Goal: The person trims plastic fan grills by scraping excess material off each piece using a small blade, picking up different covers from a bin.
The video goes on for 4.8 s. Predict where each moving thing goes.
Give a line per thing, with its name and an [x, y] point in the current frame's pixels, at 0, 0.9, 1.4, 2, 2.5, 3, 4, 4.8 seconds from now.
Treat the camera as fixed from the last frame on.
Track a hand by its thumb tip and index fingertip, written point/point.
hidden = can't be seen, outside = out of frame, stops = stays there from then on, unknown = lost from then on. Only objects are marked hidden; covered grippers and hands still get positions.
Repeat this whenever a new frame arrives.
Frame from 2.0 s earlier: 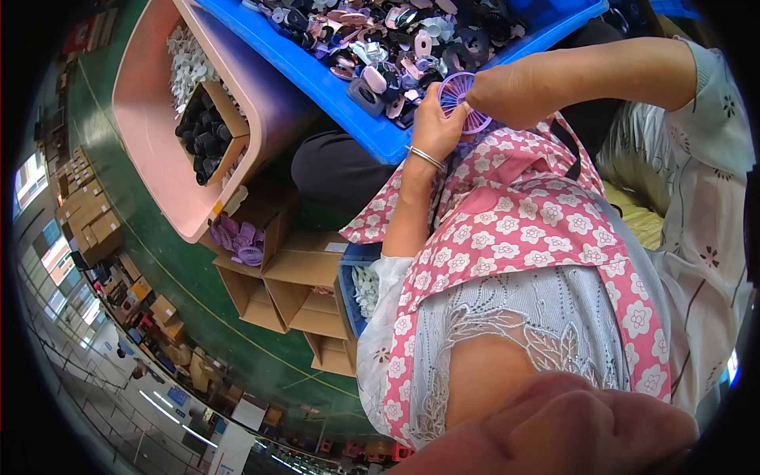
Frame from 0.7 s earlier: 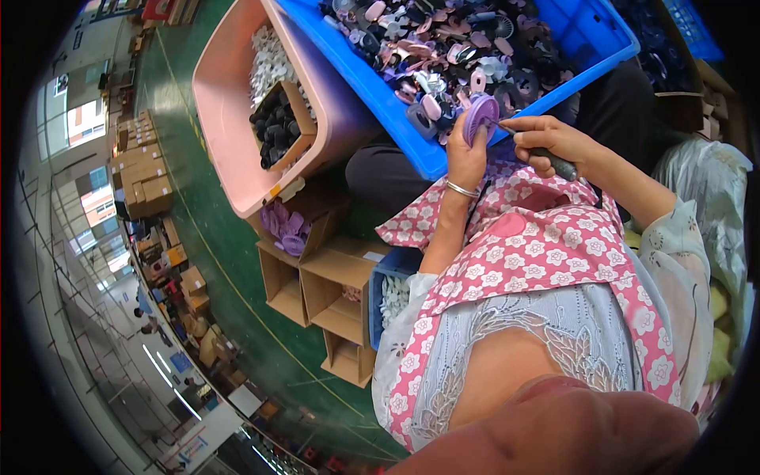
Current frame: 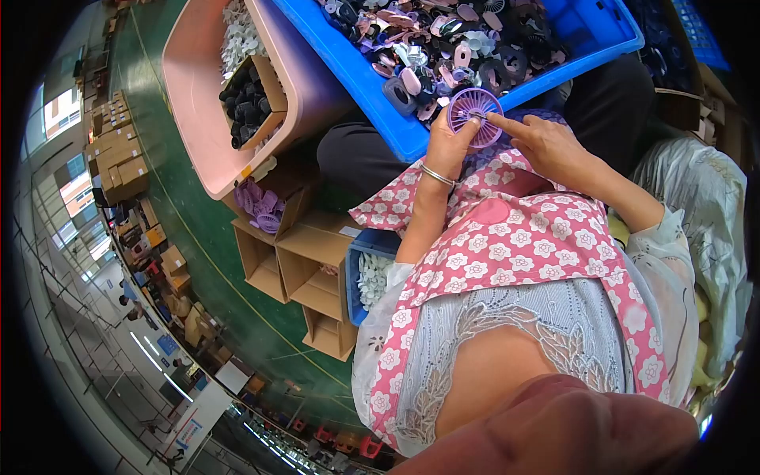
purple round fan grill: [475, 116] [482, 111] [485, 109] [484, 109] [479, 108] [494, 120] [479, 117] [479, 115]
small dark-handled trimming blade: [483, 116] hidden hidden hidden [510, 92] [486, 74] [522, 113] hidden
left hand: [477, 119]/[473, 103] [487, 120]/[483, 100] [489, 117]/[483, 92] [490, 118]/[485, 97] [475, 111]/[480, 96] [489, 120]/[490, 102] [481, 119]/[477, 101] [478, 119]/[474, 102]
right hand: [518, 143]/[491, 113] [530, 137]/[496, 108] [535, 130]/[494, 102] [523, 129]/[494, 108] [518, 117]/[513, 91] [495, 111]/[507, 87] [523, 124]/[505, 97] [523, 143]/[498, 116]

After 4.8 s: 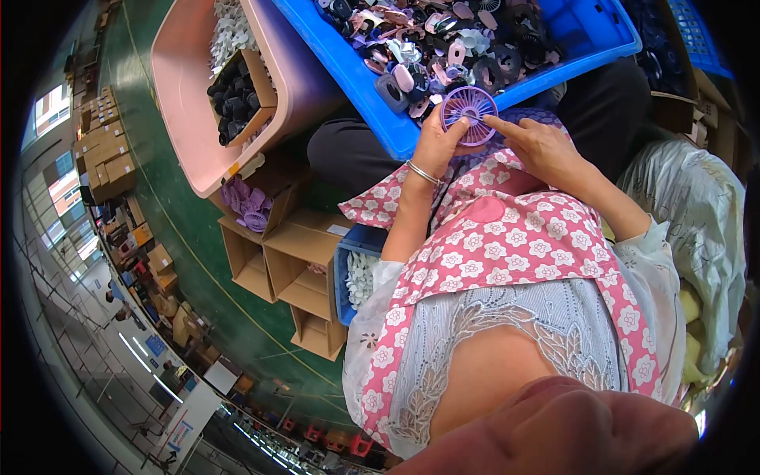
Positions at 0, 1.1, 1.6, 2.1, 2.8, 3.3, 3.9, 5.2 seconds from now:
purple round fan grill: [469, 115] [487, 102] [491, 104] [487, 106] [488, 105] [459, 76] [461, 88] [467, 89]
left hand: [468, 118]/[464, 102] [489, 107]/[488, 88] [488, 109]/[489, 91] [489, 111]/[489, 95] [490, 111]/[491, 94] [473, 93]/[453, 57] [441, 70]/[454, 67] [474, 96]/[464, 77]
right hand: [512, 143]/[489, 116] [536, 121]/[510, 101] [520, 117]/[516, 106] [521, 110]/[506, 104] [529, 123]/[508, 111] [485, 118]/[481, 91] [516, 122]/[508, 99] [515, 120]/[488, 94]

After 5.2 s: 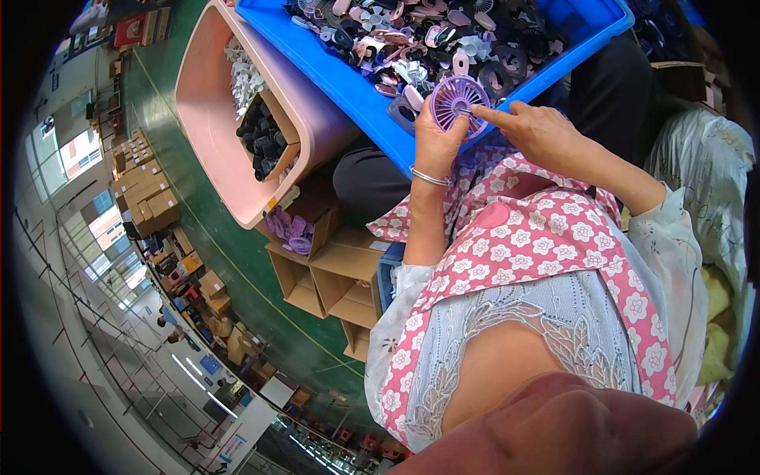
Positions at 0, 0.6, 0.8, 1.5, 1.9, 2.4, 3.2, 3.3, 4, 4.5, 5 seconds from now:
purple round fan grill: [461, 107] [480, 116] [481, 114] [481, 114] [485, 114] [487, 117] [440, 101] [438, 99] [410, 82] [319, 259] hidden
small dark-handled trimming blade: hidden hidden hidden hidden hidden hidden [481, 119] [478, 119] [454, 93] [456, 76] [489, 70]
left hand: [468, 113]/[457, 96] [484, 128]/[471, 99] [483, 122]/[473, 103] [480, 123]/[474, 105] [484, 123]/[479, 104] [484, 122]/[482, 106] [449, 102]/[440, 84] [446, 98]/[438, 89] [420, 86]/[400, 74] [311, 266]/[313, 256] [303, 229]/[307, 225]
right hand: [510, 129]/[480, 109] [527, 130]/[490, 111] [529, 126]/[490, 109] [526, 123]/[491, 106] [529, 124]/[492, 105] [517, 125]/[493, 116] [487, 131]/[460, 109] [478, 130]/[460, 105] [454, 102]/[432, 82] [461, 85]/[452, 75] [478, 70]/[478, 66]

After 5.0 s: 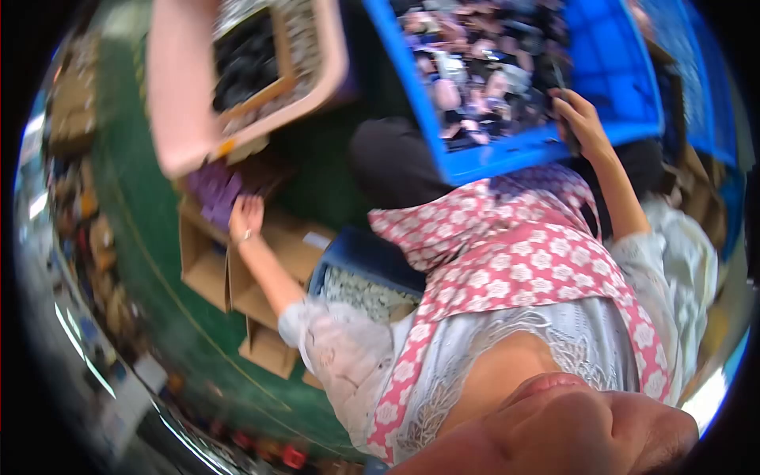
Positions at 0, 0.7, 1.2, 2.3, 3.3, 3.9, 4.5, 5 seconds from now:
white round fan grill: [529, 39] [529, 39] [529, 39] [539, 105] [527, 90] [539, 110] [539, 109] [529, 112]
left hand: [238, 195]/[243, 193] [481, 10]/[485, 18] [511, 30]/[511, 41] [551, 111]/[547, 102] [534, 91]/[529, 85] [538, 102]/[534, 87] [542, 110]/[539, 91] [533, 117]/[531, 105]
right hand: [556, 100]/[549, 96] [549, 53]/[551, 60] [546, 52]/[543, 42] [561, 120]/[559, 108] [552, 96]/[552, 71] [548, 104]/[548, 99] [551, 108]/[556, 91] [539, 115]/[553, 102]

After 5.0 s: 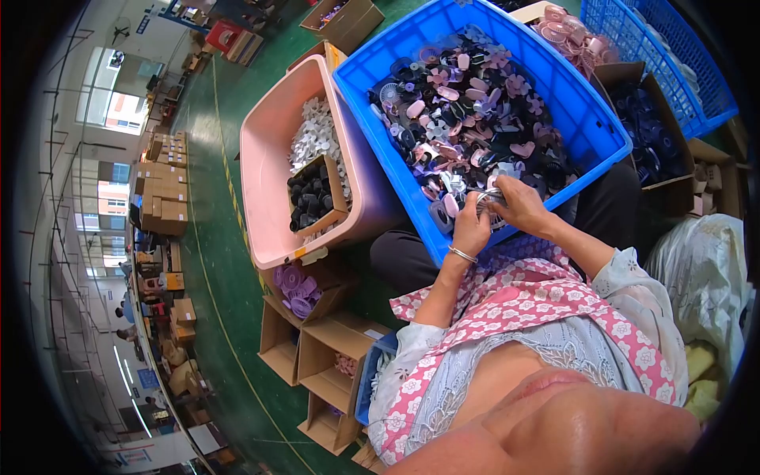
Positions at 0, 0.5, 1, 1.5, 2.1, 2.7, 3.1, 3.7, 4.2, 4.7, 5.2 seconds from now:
small dark-handled trimming blade: hidden [515, 190] [518, 235] [518, 240] [512, 237] hidden hidden [565, 195] [543, 228] [522, 234] hidden
white round fan grill: [488, 203] [472, 210] [486, 222] [487, 224] [486, 224] [504, 228] [509, 220] [512, 219] [499, 207] [477, 214] [495, 228]
left hand: [488, 206]/[484, 198] [470, 213]/[464, 198] [485, 227]/[483, 217] [486, 228]/[484, 218] [486, 228]/[483, 218] [505, 234]/[500, 213] [509, 224]/[505, 210] [512, 222]/[509, 213] [504, 226]/[500, 202] [478, 217]/[472, 203] [494, 232]/[491, 219]
right hand: [491, 204]/[500, 189] [512, 196]/[505, 178] [513, 240]/[502, 224] [516, 242]/[501, 225] [515, 241]/[500, 228] [537, 237]/[530, 234] [531, 223]/[525, 223] [523, 214]/[519, 216] [523, 218]/[512, 214] [513, 231]/[497, 210] [520, 244]/[500, 224]

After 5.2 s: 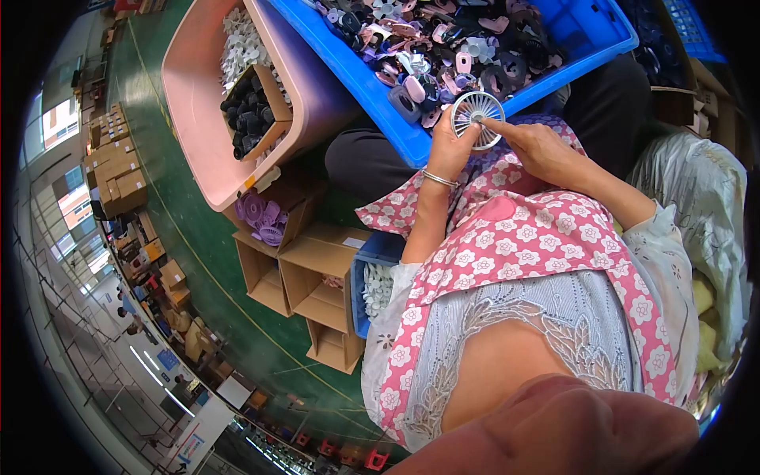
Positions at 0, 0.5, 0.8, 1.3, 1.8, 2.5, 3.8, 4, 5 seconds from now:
small dark-handled trimming blade: hidden hidden hidden [575, 98] [533, 108] hidden hidden hidden hidden
white round fan grill: [477, 120] [480, 119] [495, 109] [503, 108] [497, 105] [465, 104] [465, 101] [464, 105] [475, 56]
left hand: [477, 125]/[471, 108] [484, 124]/[477, 102] [499, 114]/[493, 91] [508, 110]/[504, 93] [506, 121]/[500, 94] [473, 108]/[463, 90] [463, 106]/[460, 86] [461, 107]/[461, 88] [472, 63]/[465, 61]
right hand: [514, 142]/[487, 117] [514, 138]/[490, 116] [540, 125]/[512, 114] [523, 99]/[526, 106] [536, 109]/[510, 101] [500, 125]/[478, 102] [498, 105]/[476, 99] [493, 101]/[470, 105] [495, 96]/[491, 75]

